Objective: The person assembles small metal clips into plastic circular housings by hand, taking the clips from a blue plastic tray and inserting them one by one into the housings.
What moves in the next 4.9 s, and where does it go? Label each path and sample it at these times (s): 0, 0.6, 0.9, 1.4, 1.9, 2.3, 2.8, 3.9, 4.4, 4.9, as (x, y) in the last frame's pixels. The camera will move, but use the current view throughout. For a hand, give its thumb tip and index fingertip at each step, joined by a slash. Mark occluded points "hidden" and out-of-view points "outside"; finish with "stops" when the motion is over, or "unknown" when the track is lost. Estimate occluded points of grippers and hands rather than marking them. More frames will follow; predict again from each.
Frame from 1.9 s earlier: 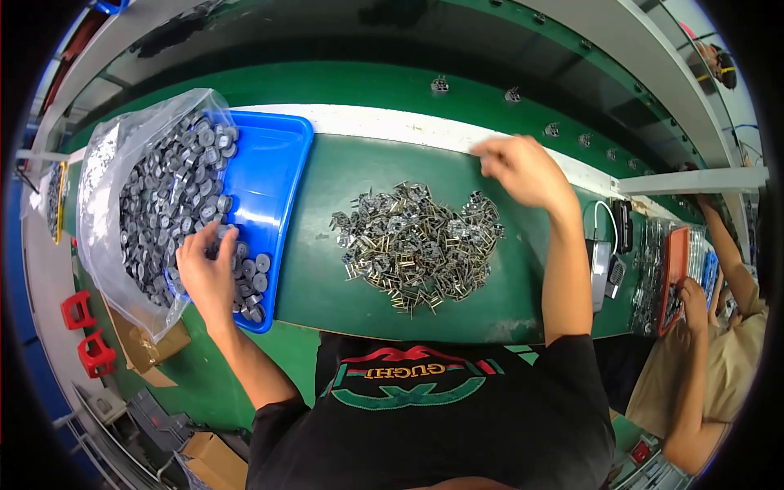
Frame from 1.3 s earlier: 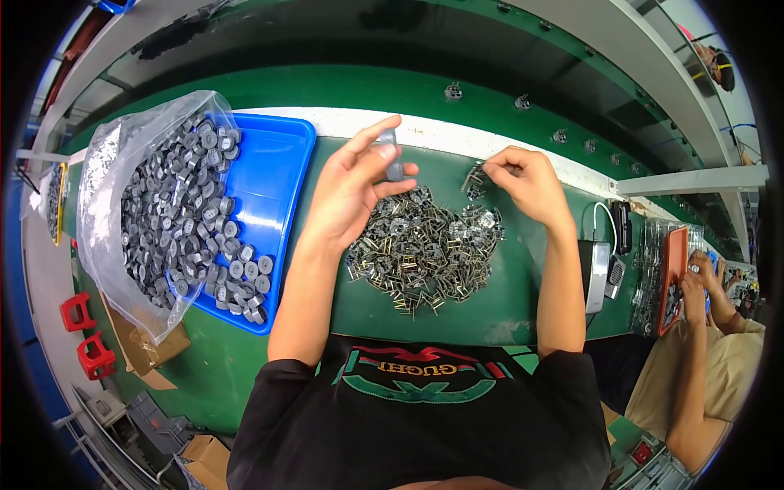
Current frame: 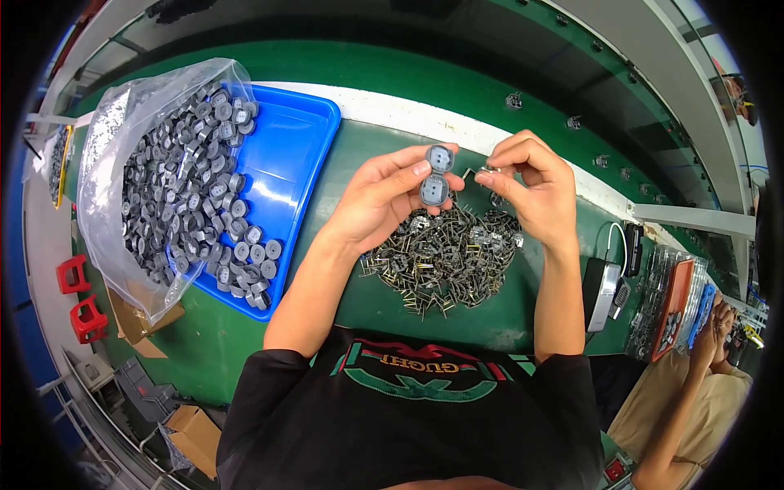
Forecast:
gray round plastic housing: (440, 158) (450, 199) (452, 189) (478, 86) (535, 117) stops
gray round plastic housing: (434, 190) (436, 203) (434, 191) (414, 150) (424, 154) (441, 172) (434, 176) (483, 86) stops
small pronged metal clip: (489, 170) (456, 196) (457, 188) (499, 149) (536, 115) stops
small pronged metal clip: hidden hidden hidden (472, 175) (465, 160) (453, 171) (437, 178) (484, 83) stops
small pronged metal clip: hidden hidden hidden hidden hidden hidden hidden (495, 197) (508, 178) (445, 173)
left hand: (424, 160)/(452, 155) (442, 178)/(459, 185) (449, 200)/(456, 181) (405, 144)/(419, 134) (417, 172)/(421, 131) (440, 193)/(439, 152) (435, 197)/(438, 156) (268, 253)/(266, 233) (278, 250)/(273, 233) (345, 115)/(342, 87)
right hand: (481, 179)/(493, 170) (467, 196)/(462, 183) (463, 192)/(460, 176) (484, 78)/(490, 70) (477, 165)/(470, 154) (458, 171)/(463, 160) (441, 169)/(440, 157) (503, 203)/(496, 193) (508, 187)/(505, 174) (455, 173)/(458, 161)

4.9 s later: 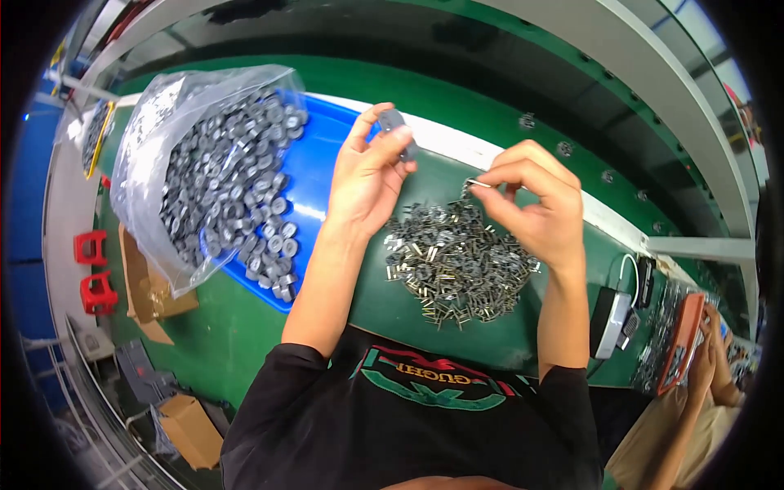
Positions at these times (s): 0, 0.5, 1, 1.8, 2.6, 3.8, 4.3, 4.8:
gray round plastic housing: (391, 121) (482, 166) (483, 186) (463, 177) (466, 182) (570, 158) stops
gray round plastic housing: (405, 148) (476, 174) (451, 175) (434, 169) (426, 178) (481, 180) (494, 189) (482, 188)
small pronged metal clip: (475, 185) (489, 170) (484, 185) (484, 174) (468, 180) (571, 157) stops
small pronged metal clip: hidden hidden hidden hidden hidden (524, 221) (504, 190) (487, 186)
left hand: (392, 130)/(391, 106) (459, 163)/(475, 152) (464, 181)/(475, 167) (464, 201)/(468, 167) (466, 200)/(471, 164) (453, 175)/(463, 160) (476, 209)/(483, 172) (480, 207)/(485, 176)
right hand: (484, 189)/(487, 178) (499, 174)/(501, 160) (496, 185)/(492, 172) (487, 175)/(488, 162) (467, 179)/(467, 168) (530, 224)/(519, 208) (501, 199)/(505, 184) (489, 191)/(495, 185)

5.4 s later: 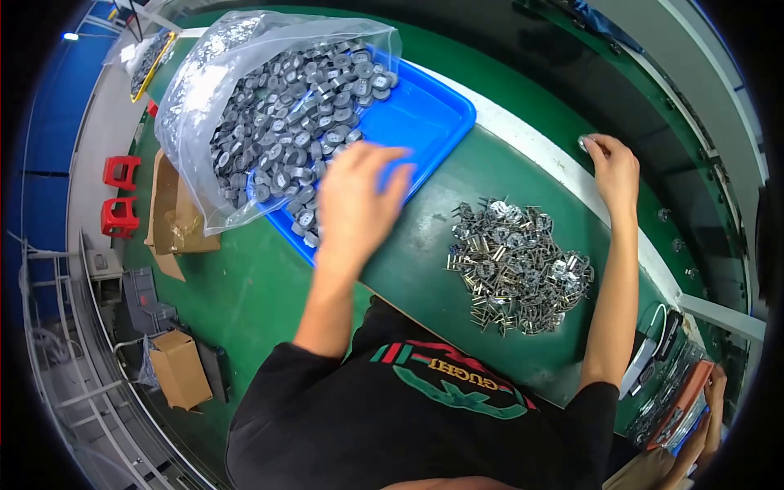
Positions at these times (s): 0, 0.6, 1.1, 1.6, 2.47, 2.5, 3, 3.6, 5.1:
gray round plastic housing: (584, 143) (676, 228) stops
gray round plastic housing: hidden (353, 162) (543, 153) (550, 182) (550, 179) (550, 182) (558, 201) (553, 197) (642, 191)
gray round plastic housing: hidden hidden (561, 171) (572, 187) (561, 167) (564, 170) (581, 184) (563, 180) (561, 185)
small pronged metal clip: (623, 211) (678, 227) stops
small pronged metal clip: hidden hidden (564, 190) (592, 186) (575, 195) (571, 203) (558, 204) hidden (644, 190)
left hand: (407, 175)/(399, 156) (345, 172)/(335, 148) (526, 136)/(551, 140) (539, 176)/(555, 165) (535, 170)/(549, 161) (536, 174)/(551, 165) (541, 194)/(557, 180) (543, 201)/(551, 181) (546, 209)/(525, 175)
right hand: (585, 142)/(588, 141) (530, 208)/(526, 192) (577, 191)/(562, 174) (582, 186)/(579, 173) (585, 194)/(576, 175) (580, 201)/(571, 180) (566, 209)/(575, 199) (551, 203)/(558, 185) (567, 227)/(571, 215)

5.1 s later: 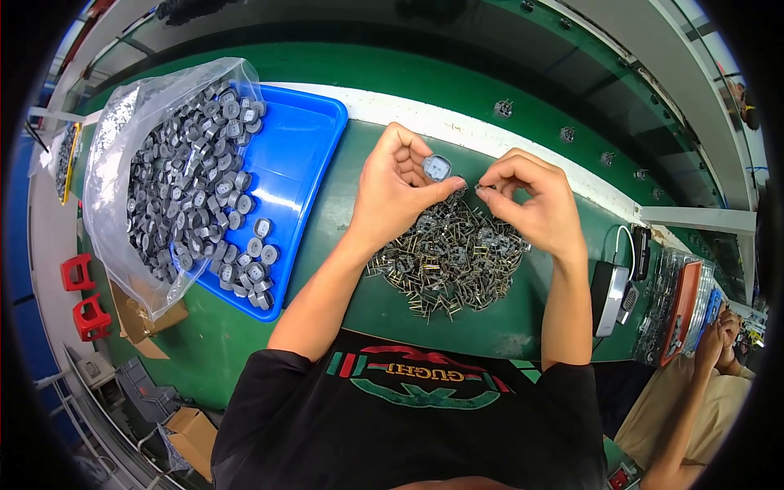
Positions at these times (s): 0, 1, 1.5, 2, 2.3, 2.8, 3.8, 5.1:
gray round plastic housing: (436, 167) (441, 153) (473, 75) (502, 80) stops
gray round plastic housing: hidden hidden hidden hidden hidden (299, 137) (481, 168) (454, 79)
small pronged metal clip: (480, 189) (443, 150) (472, 73) (503, 76) stops
small pronged metal clip: hidden hidden hidden hidden hidden (479, 176) (489, 163) (456, 75)
left hand: (458, 183)/(424, 155) (435, 194)/(420, 156) (213, 171)/(190, 159) (227, 157)/(211, 140) (213, 184)/(200, 162) (319, 154)/(311, 124) (482, 178)/(469, 151) (271, 188)/(274, 163)
right hand: (487, 194)/(486, 180) (466, 148)/(469, 141) (494, 91)/(489, 81) (478, 203)/(469, 189) (470, 199)/(462, 185) (496, 180)/(475, 168) (481, 162)/(494, 160) (474, 164)/(476, 154)

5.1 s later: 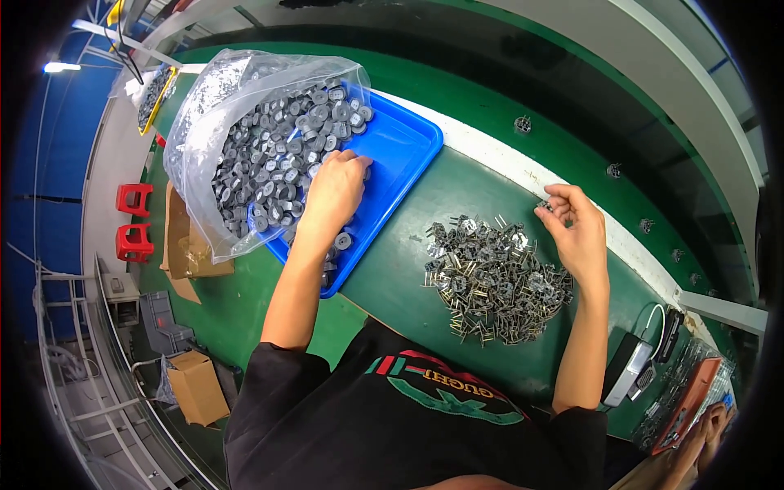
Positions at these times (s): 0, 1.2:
gray round plastic housing: (365, 173) (497, 215)
small pronged metal clip: (545, 206) (503, 219)
left hand: (359, 184)/(367, 163) (485, 209)/(489, 193)
right hand: (541, 212)/(544, 203) (528, 219)/(517, 207)

